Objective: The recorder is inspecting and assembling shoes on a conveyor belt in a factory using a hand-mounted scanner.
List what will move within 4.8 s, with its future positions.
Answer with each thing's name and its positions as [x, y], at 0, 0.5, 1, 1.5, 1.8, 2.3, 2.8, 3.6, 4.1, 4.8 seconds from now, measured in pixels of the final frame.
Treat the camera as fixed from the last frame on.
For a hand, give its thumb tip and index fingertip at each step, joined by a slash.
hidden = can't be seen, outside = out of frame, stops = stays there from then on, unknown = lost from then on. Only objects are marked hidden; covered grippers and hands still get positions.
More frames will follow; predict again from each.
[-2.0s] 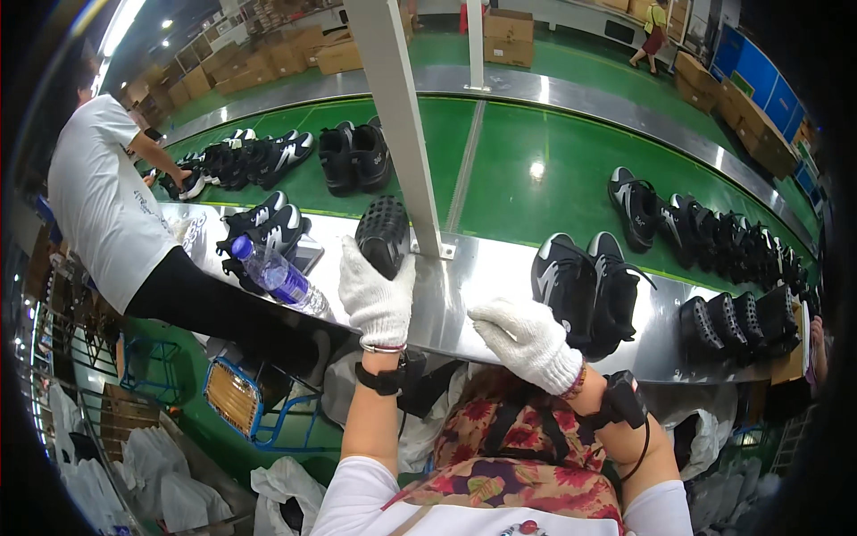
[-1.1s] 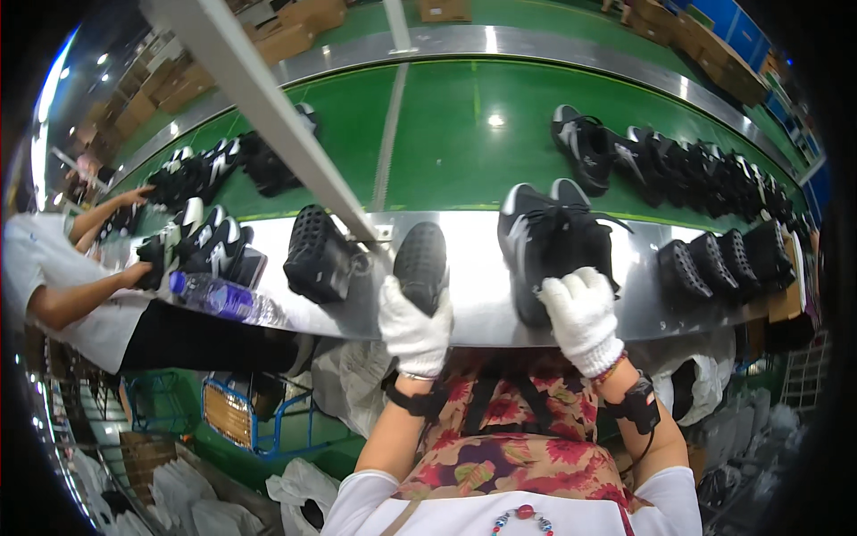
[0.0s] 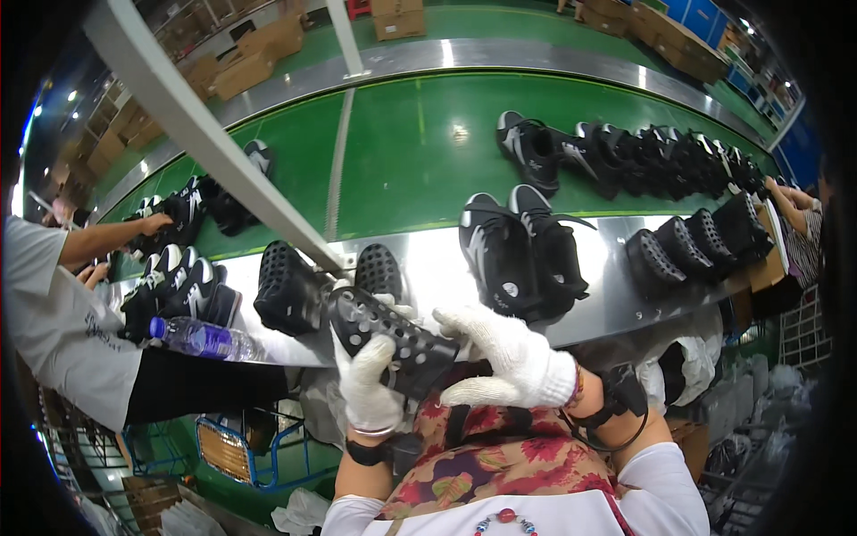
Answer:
black and grey sneaker: [495, 255] [503, 264] [504, 271] [493, 285] [497, 295] [487, 289] [485, 289] [474, 242] [474, 242] [436, 229]
black and grey sneaker: [552, 251] [552, 251] [552, 251] [552, 251] [552, 251] [552, 251] [552, 251] [542, 272] [541, 275] [494, 239]
black perforated shoe insert: [391, 340] [587, 310] hidden hidden hidden hidden hidden hidden hidden hidden
left hand: [388, 343]/[370, 291] [502, 239]/[478, 228] [513, 261]/[513, 244] [501, 285]/[500, 264] [490, 289]/[500, 257] [499, 310]/[480, 277] [471, 324]/[466, 305] [510, 285]/[518, 255] [523, 286]/[535, 273] [510, 295]/[487, 277]
right hand: [451, 387]/[441, 326] [598, 327]/[602, 297] [506, 300]/[524, 264] [502, 295]/[511, 266] [517, 266]/[514, 266] [516, 271]/[504, 262] [503, 280]/[495, 267] [565, 315]/[575, 298] [580, 255]/[571, 250] [519, 239]/[514, 219]

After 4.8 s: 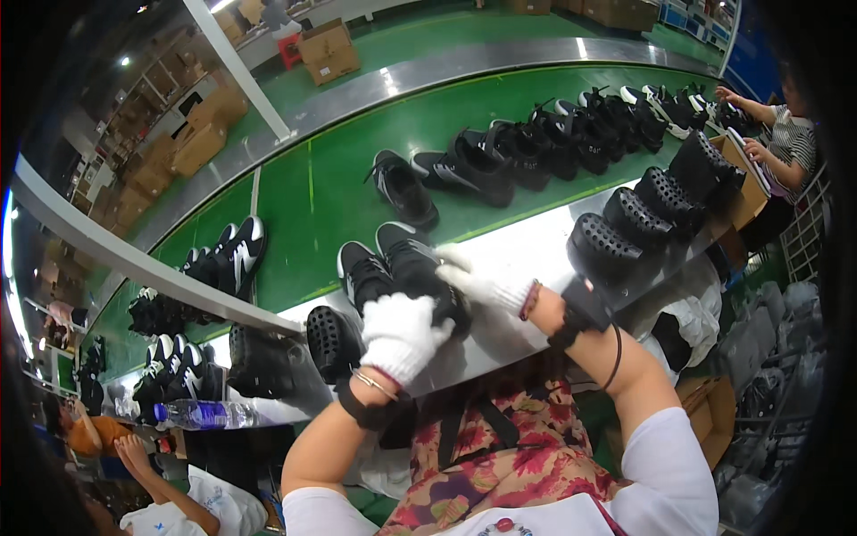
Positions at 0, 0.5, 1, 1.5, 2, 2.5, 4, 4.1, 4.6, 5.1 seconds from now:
black and grey sneaker: [366, 280] [290, 234] [263, 251] stops
black and grey sneaker: [422, 275] [338, 190] [329, 219] stops
black and grey sneaker: [403, 188] [403, 188] [476, 152] [453, 229] [449, 252] stops
black and grey sneaker: [459, 177] [459, 177] [511, 127] [532, 202] [556, 243] [548, 254] [519, 275] [521, 279] [512, 283] [506, 288]
black perforated shoe insert: hidden hidden [631, 187] [631, 187] [629, 240] [645, 214] hidden hidden hidden hidden
left hand: [447, 325]/[424, 312] [369, 224]/[357, 206] [510, 186]/[493, 181] [473, 286]/[463, 271] [534, 310]/[527, 279] [517, 328]/[506, 277] [502, 264]/[514, 243] [513, 266]/[525, 245] [490, 294]/[496, 277] [481, 293]/[492, 280]
right hand: [445, 269]/[439, 248] [485, 189]/[481, 173] [531, 159]/[537, 159] [496, 280]/[501, 249] [633, 268]/[624, 255] [648, 265]/[640, 249] [512, 292]/[522, 261] [511, 282]/[521, 259] [542, 266]/[536, 260] [522, 309]/[525, 303]

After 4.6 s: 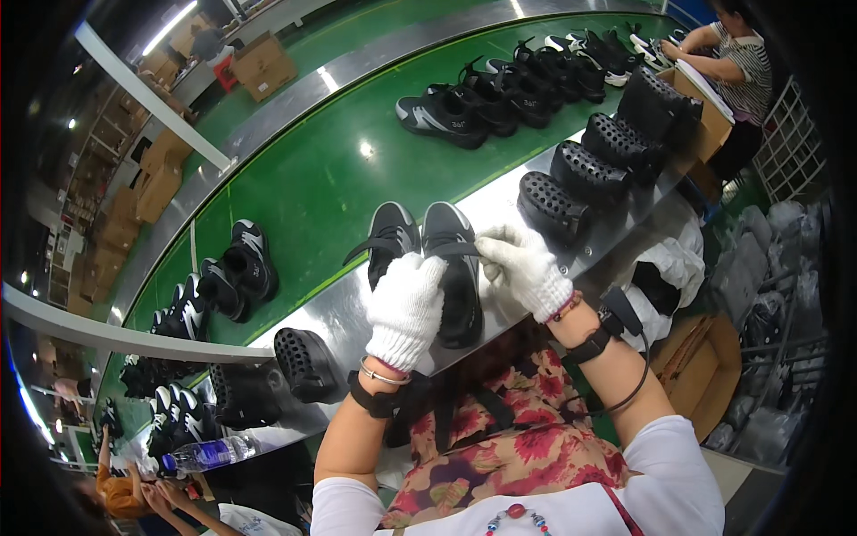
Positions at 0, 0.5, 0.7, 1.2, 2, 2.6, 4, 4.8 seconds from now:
black and grey sneaker: [391, 244] [391, 244] [391, 244] [391, 244] [391, 244] [400, 279] [398, 309] [403, 306]
black and grey sneaker: [453, 272] [450, 277] [453, 258] [462, 247] stops
black perforated shoe insert: hidden [301, 355] [301, 355] [304, 351] [312, 381] [499, 292] hidden hidden
left hand: [434, 287]/[435, 269] [423, 289]/[431, 273] [439, 289]/[439, 275] [283, 367]/[277, 361] [295, 378]/[279, 344] [397, 271]/[392, 252] [379, 340]/[348, 318] [417, 328]/[374, 299]
right hand: [483, 246]/[477, 241] [471, 295]/[475, 287] [461, 296]/[467, 269] [331, 378]/[317, 357] [345, 412]/[323, 358] [499, 310]/[510, 269] [414, 291]/[405, 282] [522, 277]/[512, 251]

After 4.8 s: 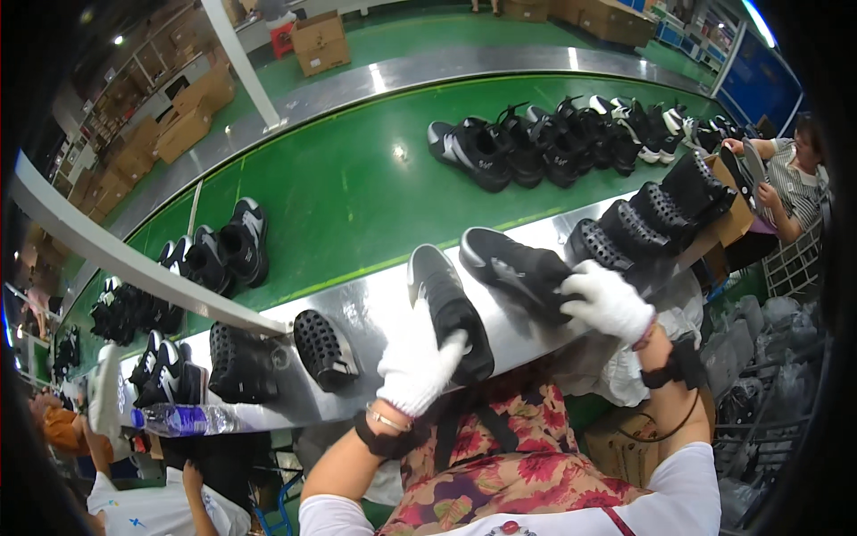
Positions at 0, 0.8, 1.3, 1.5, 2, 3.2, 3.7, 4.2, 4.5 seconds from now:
black and grey sneaker: [450, 311] [321, 225] stops
black and grey sneaker: [520, 272] [357, 201] stops
black and grey sneaker: [469, 154] [461, 155] [430, 260] [460, 283] [454, 276] stops
black and grey sneaker: [513, 149] [494, 140] [498, 260] [529, 278] [529, 278] [520, 275] [522, 289] [526, 292] [515, 293]
black perforated shoe insert: hidden [629, 219] [629, 219] [629, 219] [617, 245] hidden hidden hidden hidden
left hand: [458, 335]/[420, 297] [375, 324]/[355, 291] [441, 290]/[399, 260] [439, 306]/[428, 264] [525, 337]/[526, 304] [523, 247]/[523, 234] [523, 242]/[521, 248] [520, 262]/[504, 243] [510, 306]/[518, 288]
right hand: [570, 308]/[564, 283] [485, 169]/[488, 157] [470, 327]/[474, 295] [588, 301]/[585, 279] [636, 282]/[624, 261] [529, 286]/[544, 254] [537, 275]/[541, 248] [561, 320]/[550, 305] [568, 275]/[556, 271]

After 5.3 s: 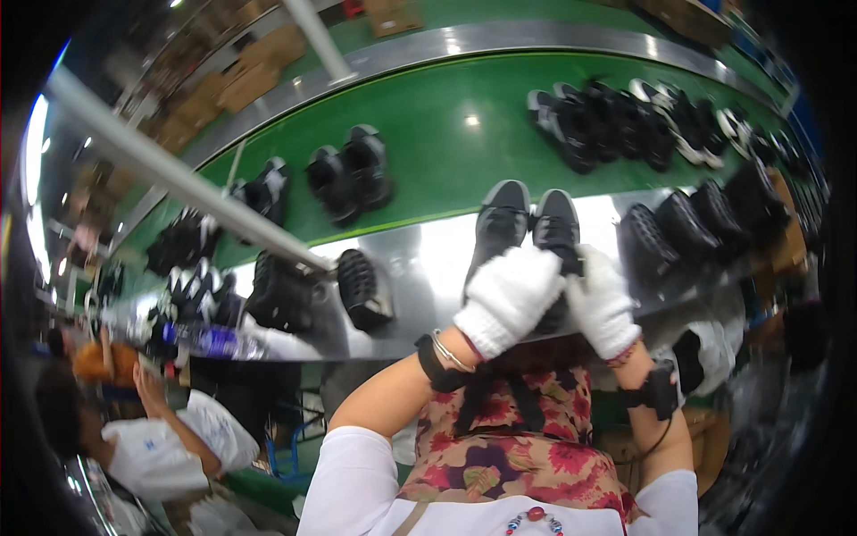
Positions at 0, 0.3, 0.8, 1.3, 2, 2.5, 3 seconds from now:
black and grey sneaker: [498, 234] [498, 234] [498, 234] [498, 234] [508, 265] [503, 228] [516, 288]
black perforated shoe insert: [359, 281] [359, 281] [358, 270] [392, 320] [582, 304] [483, 249] [521, 225]
left hand: [550, 281]/[542, 268] [364, 288]/[346, 268] [352, 289]/[338, 282] [375, 301]/[363, 263] [495, 242]/[493, 232] [481, 266]/[478, 235] [480, 231]/[477, 237]
right hand: [570, 272]/[578, 247] [579, 251]/[575, 227] [374, 313]/[368, 292] [436, 364]/[427, 306] [600, 340]/[604, 282] [506, 293]/[519, 243] [553, 250]/[546, 224]

